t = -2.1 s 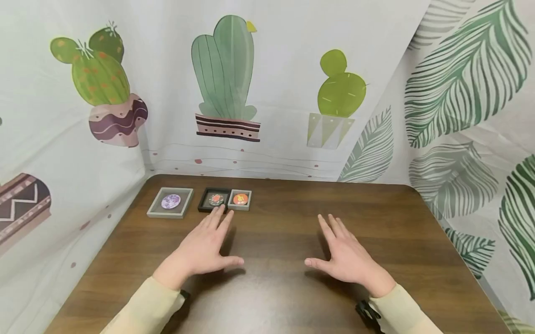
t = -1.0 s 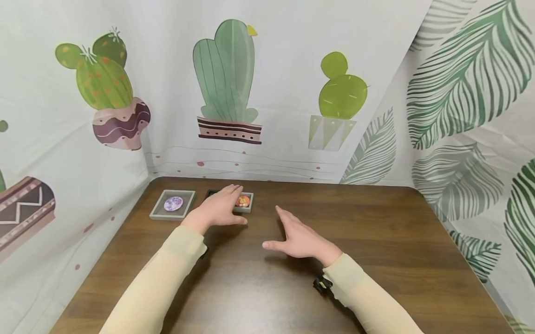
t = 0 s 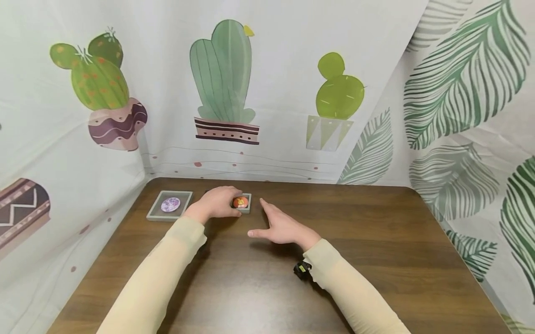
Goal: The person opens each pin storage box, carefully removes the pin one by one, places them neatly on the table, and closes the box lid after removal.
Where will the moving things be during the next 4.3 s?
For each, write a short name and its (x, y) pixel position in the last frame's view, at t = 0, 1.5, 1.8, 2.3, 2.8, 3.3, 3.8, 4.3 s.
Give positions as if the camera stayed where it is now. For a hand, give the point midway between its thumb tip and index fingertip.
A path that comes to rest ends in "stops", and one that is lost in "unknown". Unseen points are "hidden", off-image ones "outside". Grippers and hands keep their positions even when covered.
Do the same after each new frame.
small gray pin box with clear lid: (241, 202) (256, 220) (260, 226) (264, 233) (267, 241) (269, 243) (275, 248) (277, 250)
round orange pin badge: (240, 202) (254, 219) (259, 224) (263, 232) (266, 239) (268, 242) (274, 247) (277, 249)
left hand: (237, 203) (250, 219) (253, 226) (257, 234) (259, 242) (262, 244) (267, 252) (270, 252)

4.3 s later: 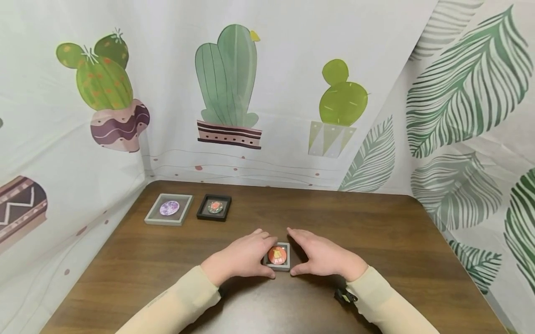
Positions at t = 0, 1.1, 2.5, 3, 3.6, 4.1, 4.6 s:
left hand: (271, 258) (264, 261) (263, 268) stops
right hand: (283, 248) (278, 258) (281, 264) stops

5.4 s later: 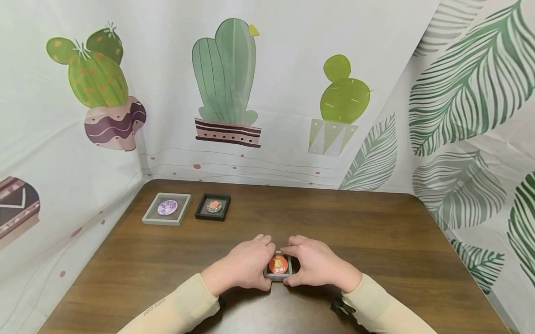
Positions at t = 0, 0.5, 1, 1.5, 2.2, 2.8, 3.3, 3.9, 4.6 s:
left hand: (264, 268) (265, 267) (267, 268) (267, 269) (264, 266) (265, 262) (266, 258) stops
right hand: (278, 267) (278, 265) (277, 261) (278, 260) (279, 256) (280, 252) (281, 249) stops

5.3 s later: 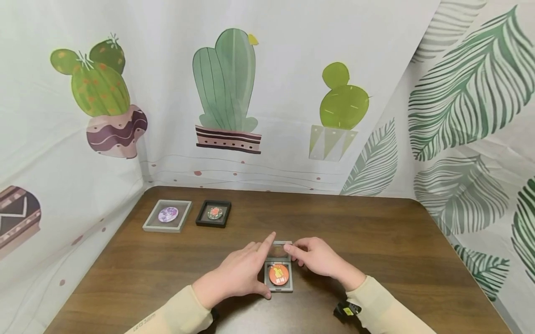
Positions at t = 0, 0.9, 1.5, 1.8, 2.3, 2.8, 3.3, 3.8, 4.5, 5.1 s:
right hand: (281, 251) (281, 250) (277, 264) (275, 270) (275, 275) stops

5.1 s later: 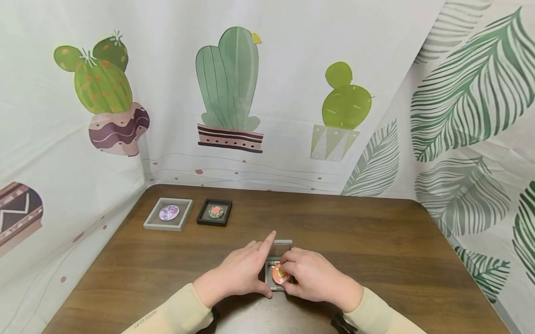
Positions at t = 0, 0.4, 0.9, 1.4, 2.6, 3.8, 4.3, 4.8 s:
round orange pin badge: (281, 273) (286, 273) (298, 267) (318, 242) (376, 217) (405, 222) (406, 223) (410, 223)
right hand: (279, 277) (286, 277) (297, 270) (315, 245) (369, 219) (400, 224) (403, 224) (406, 224)

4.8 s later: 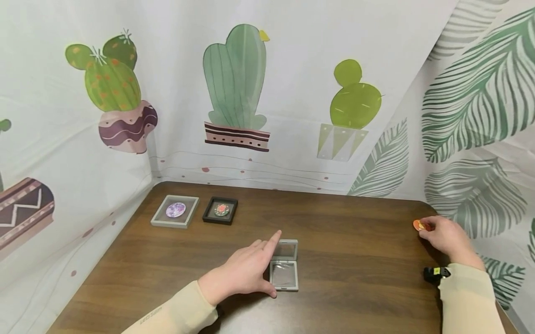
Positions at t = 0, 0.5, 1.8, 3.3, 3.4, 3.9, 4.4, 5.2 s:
right hand: (415, 225) (420, 223) (421, 222) (392, 207) (385, 208) (359, 210) (332, 216) (305, 234)

